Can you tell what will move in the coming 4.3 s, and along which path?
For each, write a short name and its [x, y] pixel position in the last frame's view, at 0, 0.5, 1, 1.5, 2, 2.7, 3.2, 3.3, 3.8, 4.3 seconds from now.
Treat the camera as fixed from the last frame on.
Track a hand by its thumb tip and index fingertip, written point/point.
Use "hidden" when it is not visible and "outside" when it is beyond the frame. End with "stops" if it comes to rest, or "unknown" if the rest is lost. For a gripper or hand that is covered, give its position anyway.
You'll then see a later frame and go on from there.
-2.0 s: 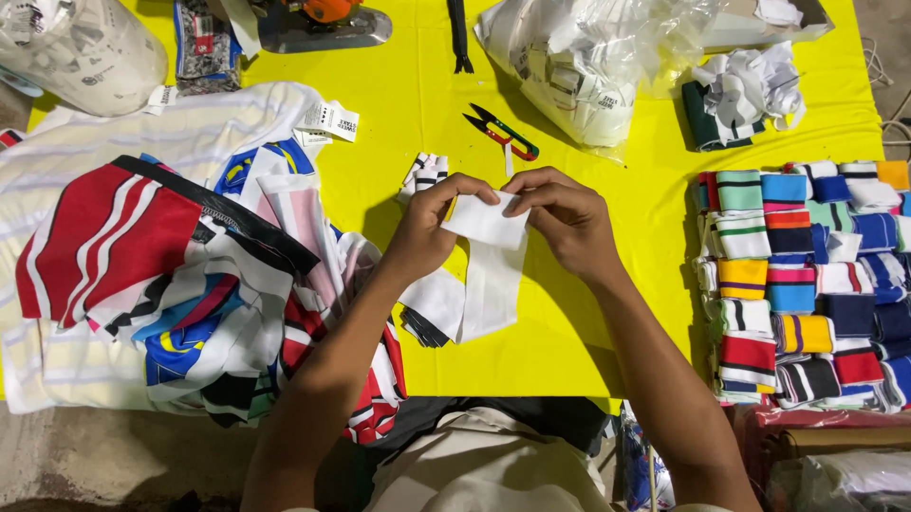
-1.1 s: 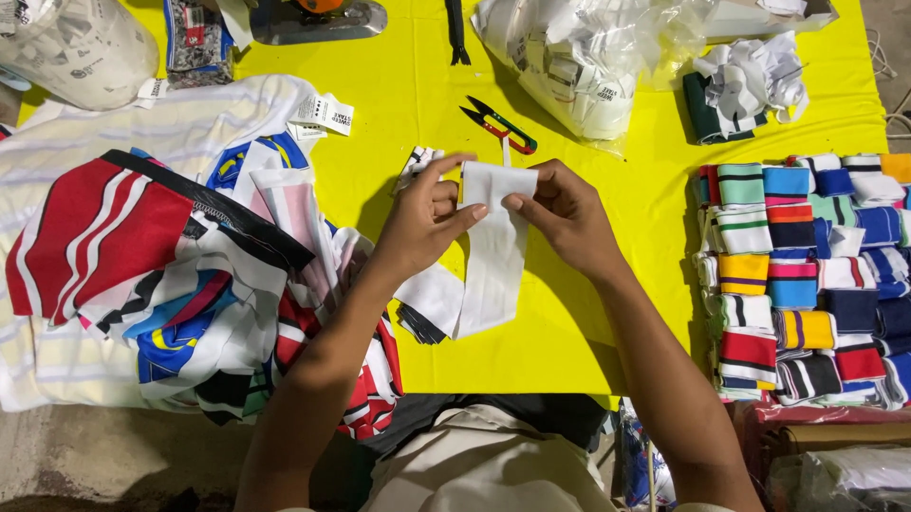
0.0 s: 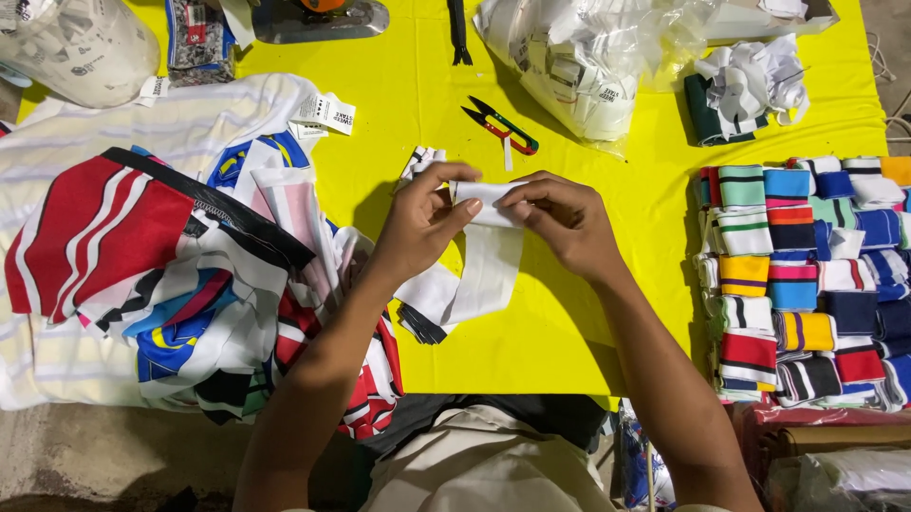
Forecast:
plain white fabric strip: [490, 242] [482, 227] [483, 235] [476, 228] [481, 228] [486, 216] [492, 221] [490, 219] [486, 204] [489, 205]
left hand: [477, 206]/[478, 177] [478, 208]/[478, 196] [447, 215]/[477, 204] [476, 208]/[472, 164] [479, 207]/[481, 203] [476, 204]/[478, 195] [459, 201]/[479, 194] [476, 211]/[478, 183] [479, 206]/[480, 190] [476, 210]/[477, 194]
right hand: [523, 209]/[505, 205] [506, 217]/[504, 173] [529, 204]/[513, 199] [494, 216]/[489, 191] [499, 220]/[495, 201] [509, 211]/[500, 196] [534, 211]/[511, 193] [515, 214]/[505, 190] [507, 208]/[501, 171] [501, 216]/[495, 188]

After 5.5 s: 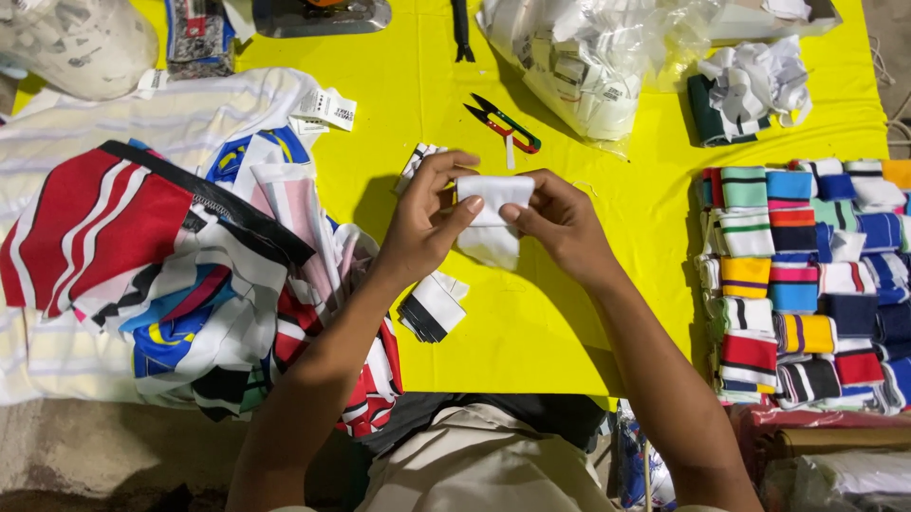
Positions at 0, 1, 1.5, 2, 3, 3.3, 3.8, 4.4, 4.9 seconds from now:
plain white fabric strip: [492, 210] [489, 215] [494, 199] [498, 222] [503, 224] [513, 231] [653, 283] [871, 295] outside
left hand: [480, 206]/[478, 169] [484, 210]/[486, 169] [486, 211]/[483, 189] [482, 209]/[487, 192] [488, 208]/[487, 197] [500, 212]/[501, 206] [622, 269]/[615, 258] [867, 270]/[856, 261] outside
right hand: [511, 209]/[505, 187] [519, 216]/[505, 204] [506, 215]/[499, 189] [535, 213]/[504, 200] [509, 213]/[504, 198] [518, 220]/[513, 207] [648, 281]/[648, 264] [857, 318]/[868, 299] outside

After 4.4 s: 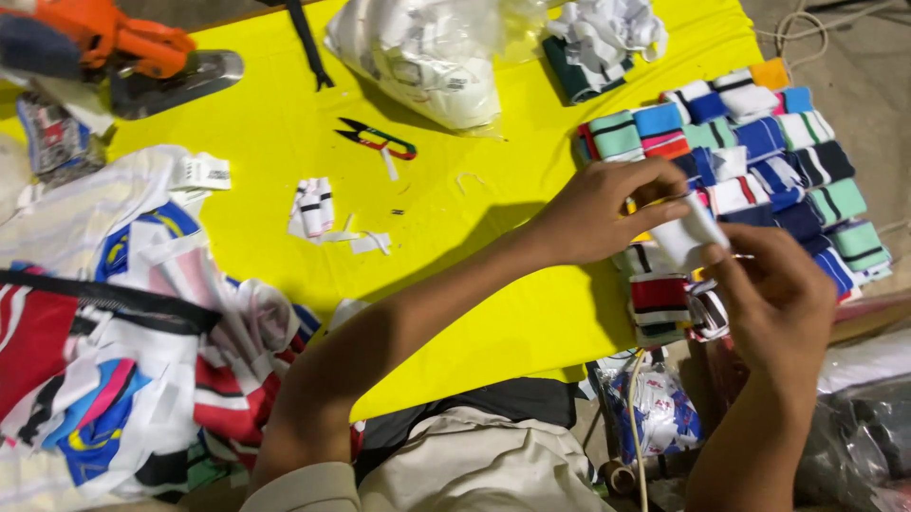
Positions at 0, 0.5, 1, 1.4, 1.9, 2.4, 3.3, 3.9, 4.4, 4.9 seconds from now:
plain white fabric strip: [692, 235] [837, 131] [805, 103] [795, 109] [799, 101] [774, 99] hidden hidden hidden hidden
white fabric strip with black stripe: [346, 313] [346, 313] [346, 313] [346, 313] [346, 313] [351, 311] [360, 309] [389, 257] [360, 246] [361, 233]
left hand: [683, 211]/[679, 202] [812, 131]/[802, 122] [783, 99]/[776, 82] [771, 120]/[771, 83] [757, 153]/[757, 128] [543, 208]/[543, 202] [289, 239]/[308, 230] [336, 263]/[337, 252] [305, 246]/[313, 212] [270, 225]/[294, 232]
right hand: [705, 254]/[713, 231] [871, 116]/[877, 108] [817, 90]/[812, 80] [812, 94]/[810, 86] [803, 92]/[798, 76] [622, 75]/[601, 45] [344, 312]/[324, 298] [364, 220]/[371, 254] [351, 231]/[355, 253] [356, 238]/[356, 240]

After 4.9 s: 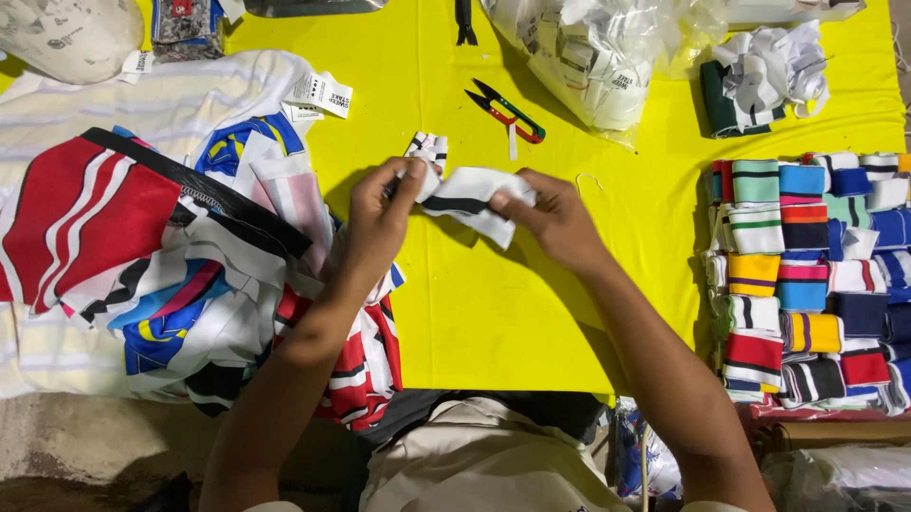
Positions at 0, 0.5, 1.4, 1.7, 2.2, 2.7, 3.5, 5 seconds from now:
white fabric strip with black stripe: [470, 201] [482, 191] [489, 194] [487, 212] [488, 208] [484, 198] [489, 211] [478, 206]
left hand: [420, 168]/[434, 181] [402, 161]/[419, 169] [472, 199]/[478, 185] [456, 199]/[482, 201] [466, 204]/[472, 200] [471, 211]/[454, 151] [470, 205]/[472, 196] [479, 216]/[476, 196]
right hand: [493, 206]/[493, 208] [589, 150]/[564, 174] [506, 202]/[508, 143] [505, 200]/[498, 174] [500, 204]/[487, 175] [498, 203]/[487, 186] [520, 192]/[499, 170] [493, 210]/[486, 188]

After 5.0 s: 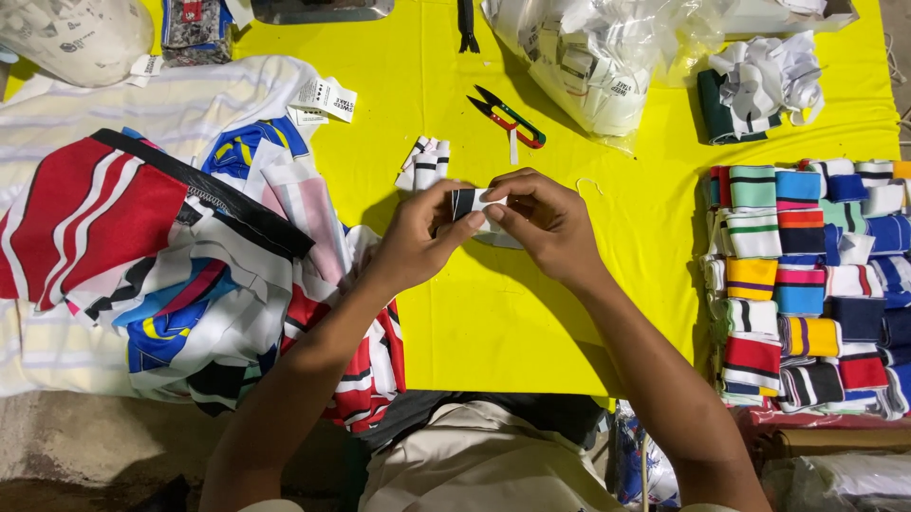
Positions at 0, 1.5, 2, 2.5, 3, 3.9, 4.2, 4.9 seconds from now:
left hand: [480, 218]/[478, 199] [478, 219]/[468, 157] [480, 217]/[466, 141] [468, 207]/[470, 192] [468, 219]/[470, 191] [463, 213]/[471, 194] [467, 224]/[473, 201] [463, 212]/[461, 195]
right hand: [494, 213]/[487, 191] [496, 207]/[492, 186] [490, 206]/[483, 185] [497, 207]/[495, 168] [498, 210]/[487, 193] [492, 211]/[477, 173] [488, 213]/[473, 173] [491, 214]/[478, 194]

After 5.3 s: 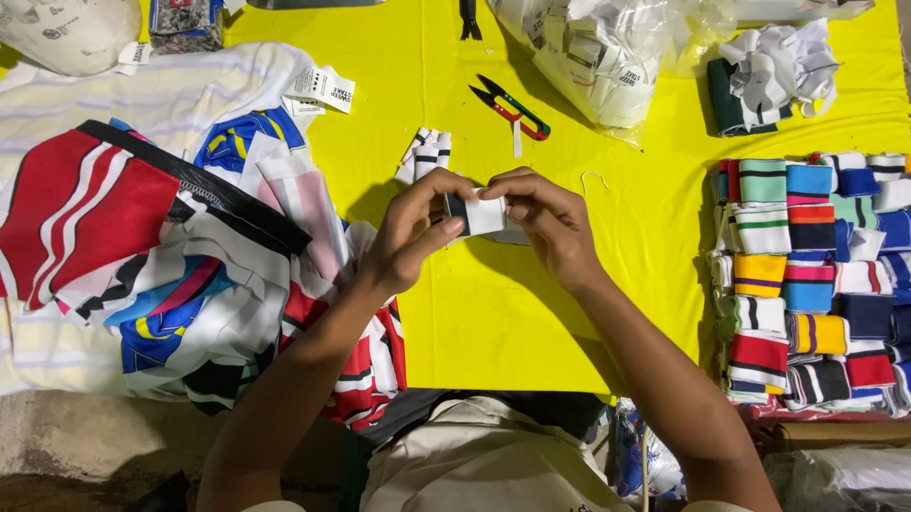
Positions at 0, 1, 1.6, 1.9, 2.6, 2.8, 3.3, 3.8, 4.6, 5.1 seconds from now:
white fabric strip with black stripe: [477, 215] [470, 195] [478, 211] [483, 209] [478, 192] [477, 215] [477, 201] [468, 200] [465, 198] [478, 215]
left hand: [456, 223]/[470, 192] [458, 196]/[469, 189] [448, 197]/[474, 180] [469, 206]/[472, 187] [464, 206]/[466, 188] [458, 215]/[470, 193] [471, 208]/[480, 195] [466, 207]/[470, 188] [454, 205]/[461, 188] [460, 218]/[460, 194]
right hand: [512, 204]/[491, 194] [480, 212]/[475, 195] [507, 205]/[484, 195] [510, 205]/[487, 176] [494, 212]/[485, 187] [508, 215]/[490, 199] [497, 205]/[492, 169] [486, 211]/[468, 194] [484, 213]/[470, 180] [505, 205]/[489, 193]

